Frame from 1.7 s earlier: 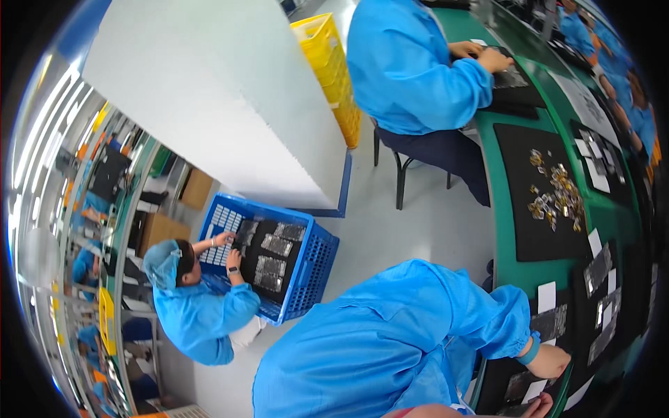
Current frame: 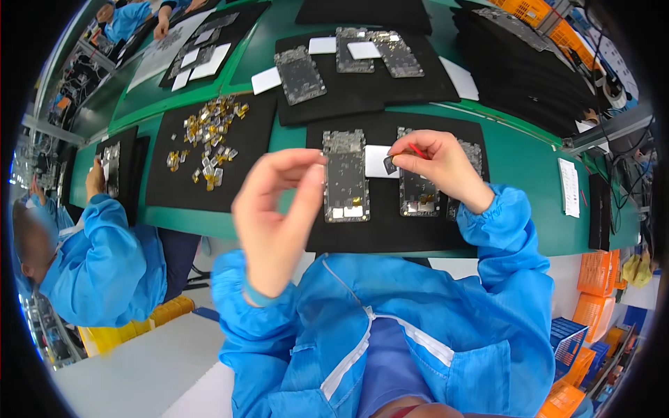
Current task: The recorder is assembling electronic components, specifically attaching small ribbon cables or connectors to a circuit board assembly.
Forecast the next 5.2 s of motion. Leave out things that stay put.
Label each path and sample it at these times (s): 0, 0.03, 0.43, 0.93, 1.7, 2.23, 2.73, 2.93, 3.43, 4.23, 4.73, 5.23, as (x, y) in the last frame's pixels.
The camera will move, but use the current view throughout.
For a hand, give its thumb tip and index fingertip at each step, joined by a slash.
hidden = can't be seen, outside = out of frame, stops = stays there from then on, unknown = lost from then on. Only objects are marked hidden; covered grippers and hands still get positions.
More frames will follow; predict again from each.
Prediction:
red pointed stick tool: (416, 150) (412, 153) (363, 183) (362, 184) (349, 200) (357, 200) (373, 181) (380, 173) (397, 153) (454, 81) (494, 130) (511, 235)
black foam tray: (366, 84) (366, 84) (366, 84) (366, 84) (366, 84) (366, 84) (366, 84) (366, 84) (366, 84) (358, 77) (363, 95) (409, 181)
circuit board with white tag: (300, 75) (300, 75) (300, 75) (300, 75) (300, 75) (300, 75) (300, 75) (300, 75) (300, 75) (293, 71) (279, 83) (348, 170)
circuit board with white tag: (354, 49) (354, 49) (354, 49) (354, 49) (354, 49) (354, 49) (354, 49) (354, 49) (354, 49) (351, 47) (365, 61) (435, 160)
circuit board with white tag: (397, 54) (397, 54) (397, 54) (397, 54) (397, 54) (397, 54) (397, 54) (397, 54) (397, 54) (394, 51) (424, 74) (475, 177)
small module with gold ribbon cable: (390, 164) (386, 168) (349, 199) (351, 199) (340, 207) (348, 203) (346, 206) (345, 207) (350, 204) (350, 204) (350, 204) hidden
left hand: (317, 173)/(313, 152) (311, 178)/(307, 157) (345, 229)/(337, 191) (346, 229)/(337, 191) (346, 229)/(338, 193) (332, 201)/(341, 179) (334, 196)/(344, 172) (335, 195)/(345, 172) (329, 190)/(336, 166) (287, 114)/(282, 102) (261, 159)/(240, 122) (326, 241)/(311, 207)
right hand: (396, 161)/(392, 153) (391, 164)/(387, 157) (354, 196)/(353, 189) (356, 197)/(355, 191) (353, 206)/(356, 200) (374, 201)/(365, 195) (367, 214)/(363, 209) (367, 218)/(364, 210) (415, 169)/(403, 158) (442, 86)/(449, 92) (477, 137)/(480, 126) (500, 241)/(505, 227)

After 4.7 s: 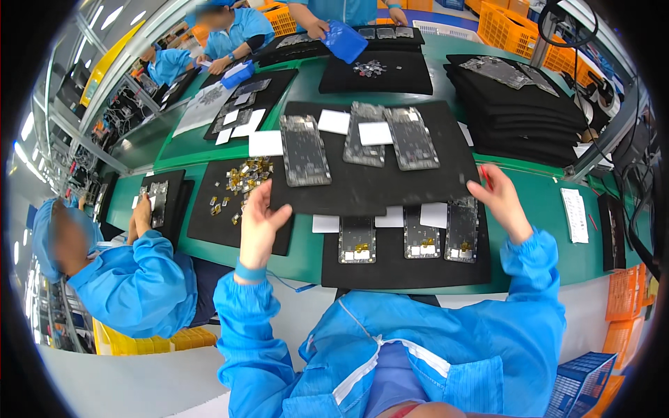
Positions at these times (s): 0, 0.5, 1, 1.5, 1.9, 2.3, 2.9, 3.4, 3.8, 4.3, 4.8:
red pointed stick tool: (484, 176) (512, 271) (497, 243) (479, 213) (489, 215) (469, 214) (444, 226) (405, 230) (334, 189) (311, 182) (357, 175)
black foam tray: (371, 159) (416, 231) (404, 228) stops
circuit board with white tag: (304, 150) (360, 221) (357, 224) (357, 224) (359, 216) (363, 223) stops
circuit board with white tag: (365, 134) (422, 207) (422, 201) (424, 210) (417, 213) stops
circuit board with white tag: (412, 138) (462, 219) (460, 218) (467, 213) (466, 215) (455, 201) stops
handful of small ribbon cable modules: hidden hidden hidden hidden hidden hidden (250, 183) (252, 197) (309, 214) (294, 205) (266, 194)
small module with gold ribbon cable: hidden hidden hidden hidden hidden hidden hidden hidden (311, 189) (298, 182) (344, 181)
left hand: (291, 209)/(274, 179) (341, 280)/(330, 251) (419, 263)/(416, 224) (435, 257)/(423, 234) (393, 256)/(374, 227) (292, 224)/(265, 205) (256, 188)/(253, 186) (251, 178)/(257, 176) (304, 190)/(314, 187) (290, 185)/(296, 181) (259, 184)/(264, 181)
right hand: (469, 185)/(472, 175) (501, 278)/(506, 265) (444, 237)/(450, 194) (465, 224)/(490, 190) (478, 222)/(490, 192) (465, 226)/(466, 204) (440, 238)/(439, 220) (404, 240)/(405, 230) (320, 201)/(321, 188) (300, 194)/(309, 190) (345, 190)/(353, 189)

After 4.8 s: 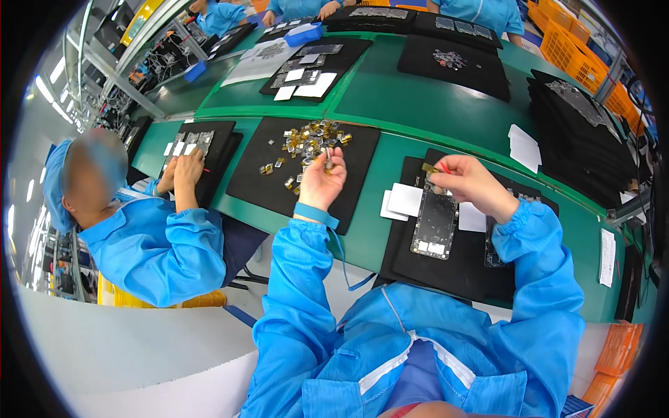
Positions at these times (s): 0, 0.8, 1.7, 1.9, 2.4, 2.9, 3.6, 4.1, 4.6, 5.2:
red pointed stick tool: (444, 167) (472, 212) (452, 186) (464, 207) (458, 231) (446, 237) hidden hidden hidden (441, 236)
small module with gold ribbon cable: (430, 169) (459, 210) (432, 204) (441, 213) (438, 234) (435, 241) stops
left hand: (323, 151)/(329, 149) (318, 145)/(320, 164) (426, 211)/(429, 210) (440, 220)/(440, 215) (428, 240)/(429, 228) (427, 260)/(431, 235) (422, 228)/(432, 212) stops
right hand: (429, 179)/(436, 180) (455, 218)/(453, 214) (436, 203)/(433, 198) (448, 212)/(441, 211) (446, 236)/(446, 231) (443, 242)/(445, 237) (443, 232)/(447, 224) (440, 239)/(446, 232) stops

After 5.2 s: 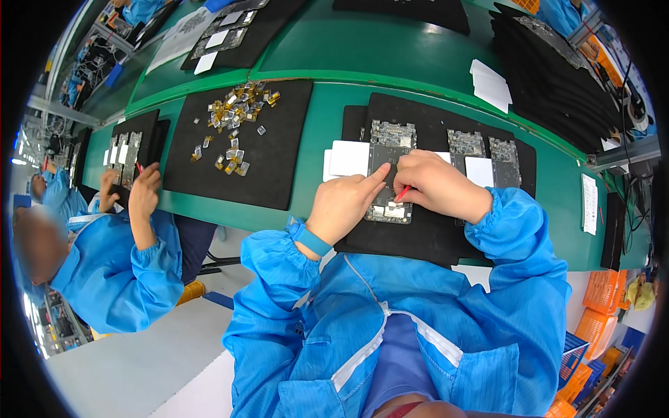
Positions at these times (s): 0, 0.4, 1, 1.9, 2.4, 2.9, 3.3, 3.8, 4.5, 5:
red pointed stick tool: (401, 194) (402, 199) (403, 201) (398, 209) (418, 207) (441, 204) (460, 201) (480, 217) (502, 193) (510, 184)
handful of small ribbon cable modules: hidden hidden hidden hidden hidden hidden (382, 185) (438, 204) (444, 200) (448, 197)
small module with gold ribbon cable: hidden hidden hidden hidden hidden hidden hidden (463, 201) (484, 186) (488, 193)
left hand: (377, 188)/(388, 165) (376, 188)/(387, 166) (365, 182)/(369, 159) (383, 189)/(391, 162) (386, 186)/(390, 160) (382, 181)/(389, 156) (364, 145)/(401, 159) (429, 155)/(460, 179) (453, 167)/(460, 184) (455, 168)/(458, 175)
right hand: (401, 202)/(403, 191) (404, 198)/(407, 193) (406, 200)/(407, 195) (401, 209)/(405, 204) (396, 196)/(399, 183) (396, 201)/(399, 188) (428, 207)/(439, 195) (453, 222)/(453, 192) (479, 191)/(472, 180) (483, 187)/(481, 183)

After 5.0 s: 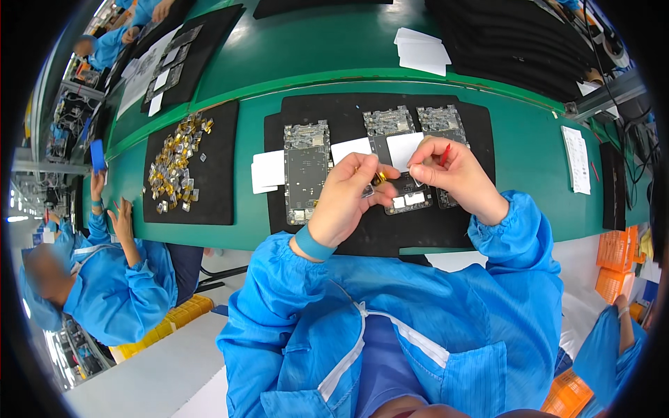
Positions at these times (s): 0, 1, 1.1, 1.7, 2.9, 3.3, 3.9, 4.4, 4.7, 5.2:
red pointed stick tool: (445, 156) (429, 181) (428, 183) (435, 201) hidden (452, 167) (467, 167) (463, 179) (474, 173) (460, 188)
handful of small ribbon cable modules: (373, 185) hidden hidden hidden (367, 177) (407, 182) hidden hidden hidden hidden
small module with gold ribbon cable: (412, 173) (404, 177) (405, 178) (411, 188) stops
small module with gold ribbon cable: hidden hidden hidden hidden hidden (425, 172) (460, 179) (456, 187) (464, 182) (462, 189)
left hand: (373, 153)/(383, 159) (402, 188)/(397, 181) (403, 189)/(397, 181) (400, 193)/(399, 184) (374, 132)/(399, 142) (402, 138)/(430, 152) (434, 163)/(438, 156) (450, 211)/(450, 184) (454, 199)/(452, 178) (442, 173)/(446, 150)
right hand: (409, 167)/(409, 162) (415, 180)/(415, 175) (415, 180)/(415, 176) (423, 194)/(421, 177) (436, 164)/(429, 166) (445, 178)/(444, 159) (466, 173)/(465, 168) (460, 187)/(466, 180) (471, 184)/(471, 174) (465, 188)/(466, 181)

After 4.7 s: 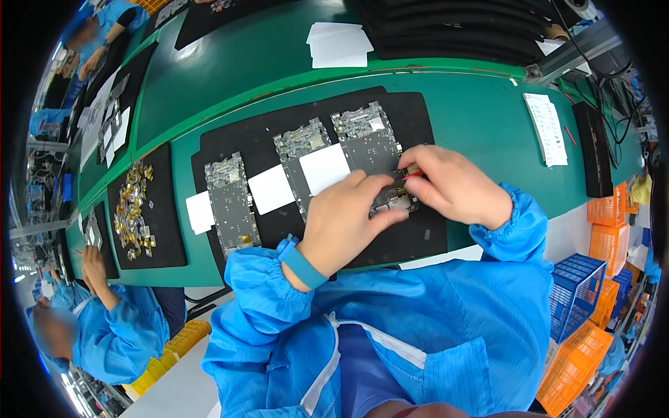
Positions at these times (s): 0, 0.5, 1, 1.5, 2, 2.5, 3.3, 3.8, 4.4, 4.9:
red pointed stick tool: (413, 175) (399, 193) (399, 164) (408, 167) (418, 170) (425, 167) (422, 165) (416, 170) (406, 181) (398, 190)
handful of small ribbon cable modules: hidden hidden hidden (355, 185) (354, 186) (364, 196) hidden hidden hidden hidden
small module with gold ribbon cable: hidden hidden hidden (374, 185) (386, 170) (393, 188) (394, 184) (392, 188) (392, 192) (393, 195)
left hand: (393, 208)/(387, 184) (377, 180)/(378, 153) (357, 152)/(367, 139) (325, 146)/(370, 150) (345, 157)/(376, 155) (391, 198)/(386, 190) (386, 201)/(376, 178) (385, 228)/(378, 171) stops
right hand: (411, 188)/(410, 176) (406, 192)/(406, 185) (406, 168)/(403, 171) (379, 197)/(377, 164) (394, 180)/(391, 168) (397, 192)/(395, 183) (403, 185)/(402, 176) (399, 187)/(399, 181) (399, 189)/(399, 182) (400, 192)/(402, 187)

